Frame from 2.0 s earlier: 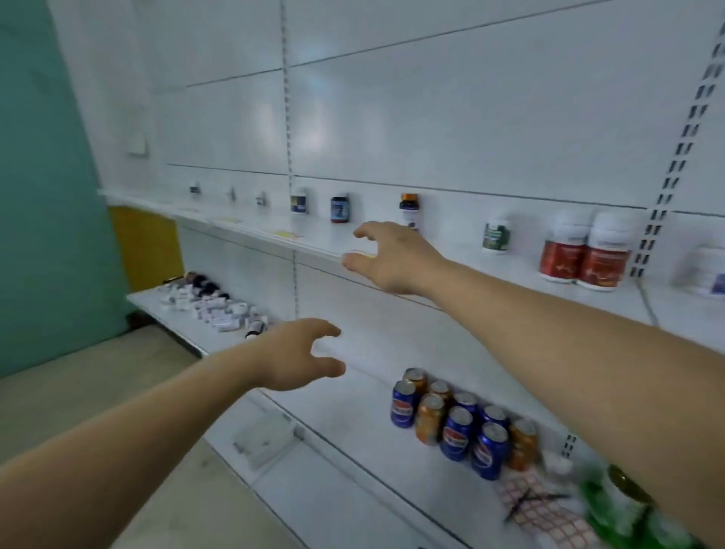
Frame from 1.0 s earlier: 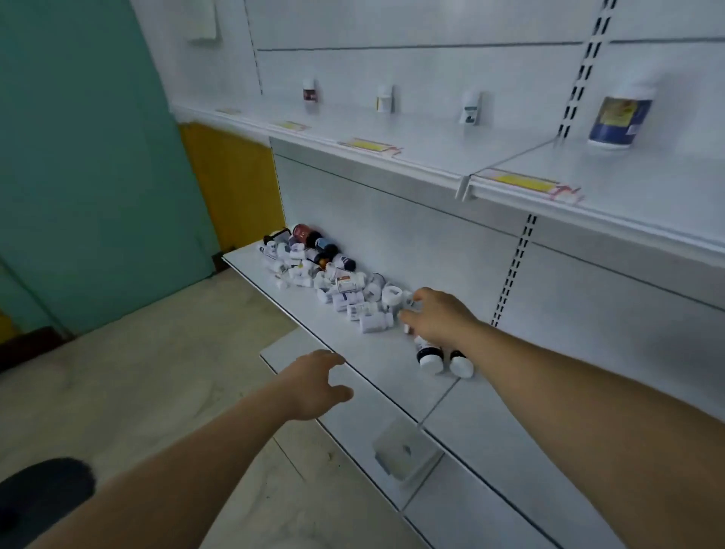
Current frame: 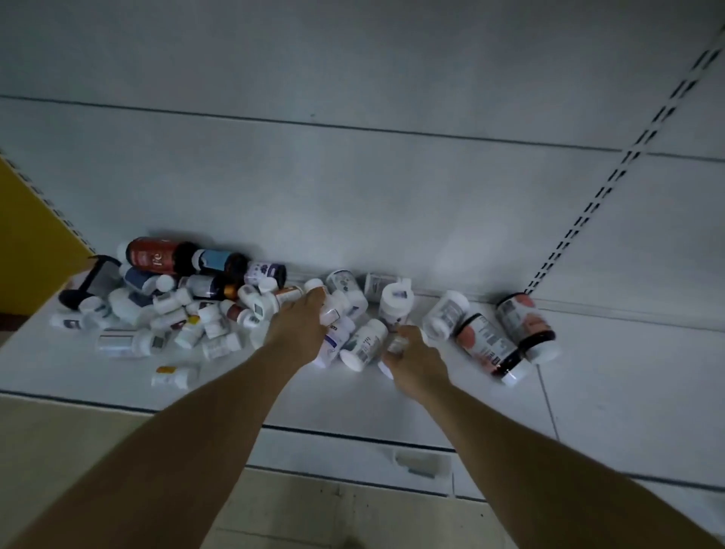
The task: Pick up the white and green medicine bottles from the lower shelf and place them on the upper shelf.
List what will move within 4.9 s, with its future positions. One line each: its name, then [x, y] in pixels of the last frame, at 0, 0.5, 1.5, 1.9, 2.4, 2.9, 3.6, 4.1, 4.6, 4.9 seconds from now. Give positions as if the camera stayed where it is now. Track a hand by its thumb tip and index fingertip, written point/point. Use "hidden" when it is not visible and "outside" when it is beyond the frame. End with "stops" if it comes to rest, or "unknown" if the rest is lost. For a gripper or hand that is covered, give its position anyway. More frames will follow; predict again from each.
white bottle with orange and green label: [322, 301] [250, 321] hidden hidden hidden hidden hidden hidden hidden hidden
white bottle with blue stripe label: [394, 352] [395, 326] hidden hidden hidden hidden hidden outside outside outside
left hand: [322, 321]/[319, 286] [274, 341]/[253, 289] unknown
right hand: [386, 350]/[399, 334] [421, 322]/[370, 298] unknown

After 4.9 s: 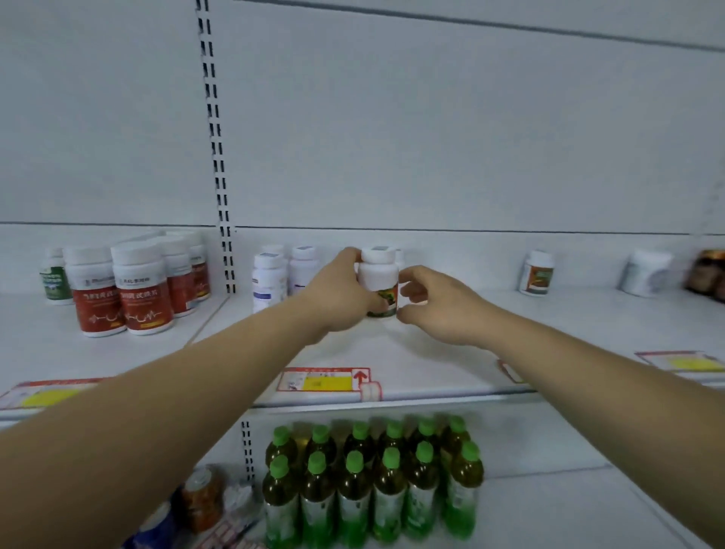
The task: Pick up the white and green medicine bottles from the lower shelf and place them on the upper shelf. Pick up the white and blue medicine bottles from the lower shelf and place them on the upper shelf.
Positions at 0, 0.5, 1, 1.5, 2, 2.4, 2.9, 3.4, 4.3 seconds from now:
white bottle with orange and green label: [378, 281] [609, 302] [588, 281] [573, 274] hidden hidden hidden hidden hidden
left hand: [387, 303]/[374, 260] [598, 322]/[577, 283] [576, 292]/[569, 247] [560, 280]/[554, 240] [548, 321]/[509, 283] outside outside outside outside
right hand: [392, 311]/[390, 275] [611, 318]/[597, 298] [606, 319]/[589, 303] [607, 319]/[588, 304] [543, 280]/[527, 256] outside outside outside outside

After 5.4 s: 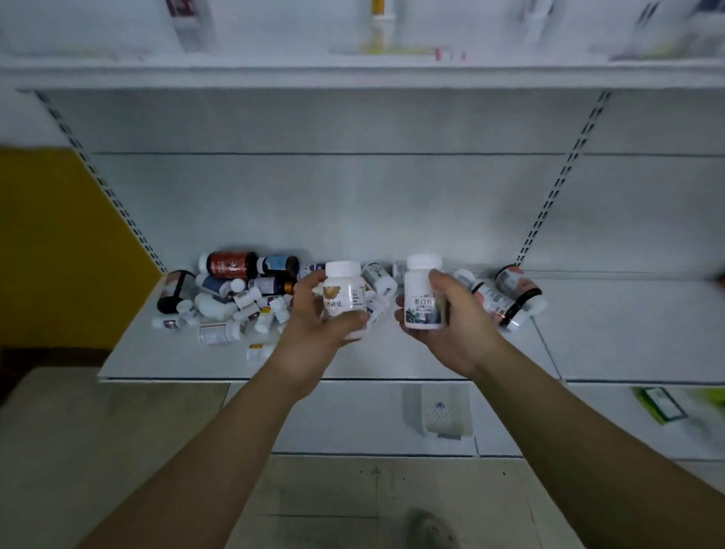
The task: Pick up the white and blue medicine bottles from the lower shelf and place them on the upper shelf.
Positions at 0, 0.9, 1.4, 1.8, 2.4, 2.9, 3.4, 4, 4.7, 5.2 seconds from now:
white bottle with gold emblem and blue-green label: [344, 297] hidden hidden hidden hidden outside outside outside outside hidden
white bottle with gold emblem and blue-green label: [424, 292] hidden hidden hidden hidden outside outside outside outside hidden

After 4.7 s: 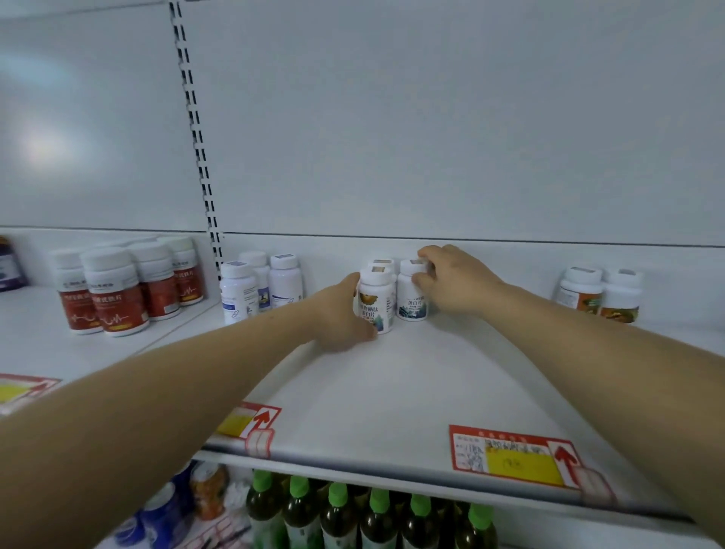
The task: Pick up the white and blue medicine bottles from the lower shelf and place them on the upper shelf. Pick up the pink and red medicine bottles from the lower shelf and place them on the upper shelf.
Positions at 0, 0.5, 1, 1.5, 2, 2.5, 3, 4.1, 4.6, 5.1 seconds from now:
left hand: [380, 328]/[366, 275] [50, 375]/[63, 307] outside outside outside outside outside outside outside outside
right hand: [415, 271]/[419, 256] [97, 248]/[137, 219] outside outside outside outside outside outside outside outside

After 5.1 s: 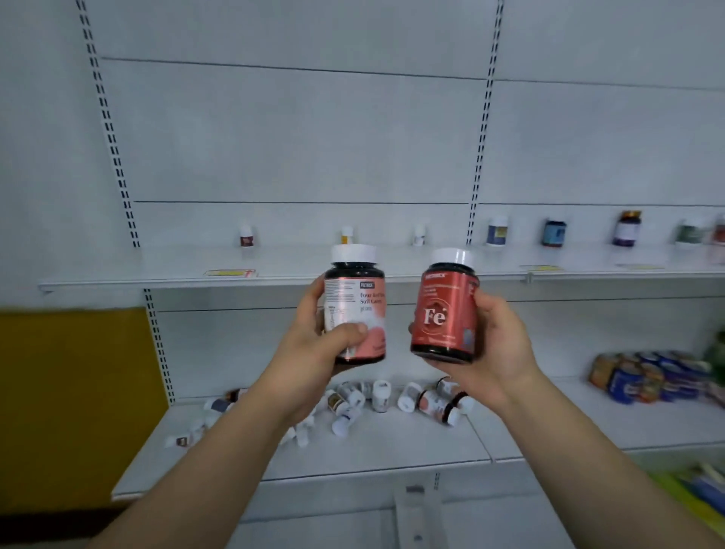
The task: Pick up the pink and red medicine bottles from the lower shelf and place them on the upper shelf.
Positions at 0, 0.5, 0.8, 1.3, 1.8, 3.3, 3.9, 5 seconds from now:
dark bottle with pink label and white cap: [355, 304] [425, 281] [485, 271] [641, 266] outside outside outside outside
red Fe bottle with white cap: [446, 306] [494, 288] [563, 282] [723, 269] outside outside outside outside
left hand: [366, 336]/[344, 277] [442, 302]/[425, 254] [488, 275]/[494, 267] [653, 276]/[655, 263] outside outside outside outside
right hand: [461, 294]/[429, 293] [500, 274]/[489, 262] [569, 267]/[553, 260] outside outside outside outside outside

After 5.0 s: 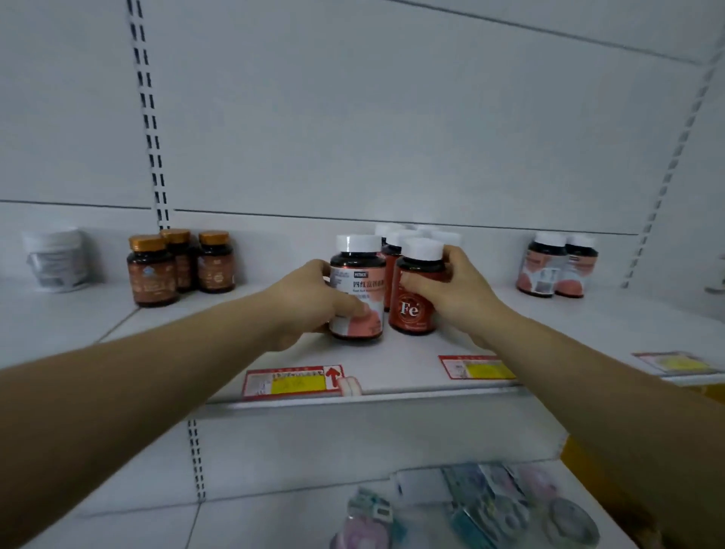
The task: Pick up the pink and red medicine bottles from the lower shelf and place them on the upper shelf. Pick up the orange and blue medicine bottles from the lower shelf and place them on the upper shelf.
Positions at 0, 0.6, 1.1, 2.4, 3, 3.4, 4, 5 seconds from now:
dark bottle with pink label and white cap: [357, 289] [515, 282] [620, 286] [600, 277] hidden hidden hidden hidden
left hand: [368, 313]/[353, 280] [526, 311]/[512, 278] [636, 309]/[596, 270] [603, 310]/[553, 269] outside unknown
right hand: [400, 276]/[423, 250] [541, 274]/[514, 260] [635, 312]/[609, 287] [613, 257]/[599, 233] outside unknown

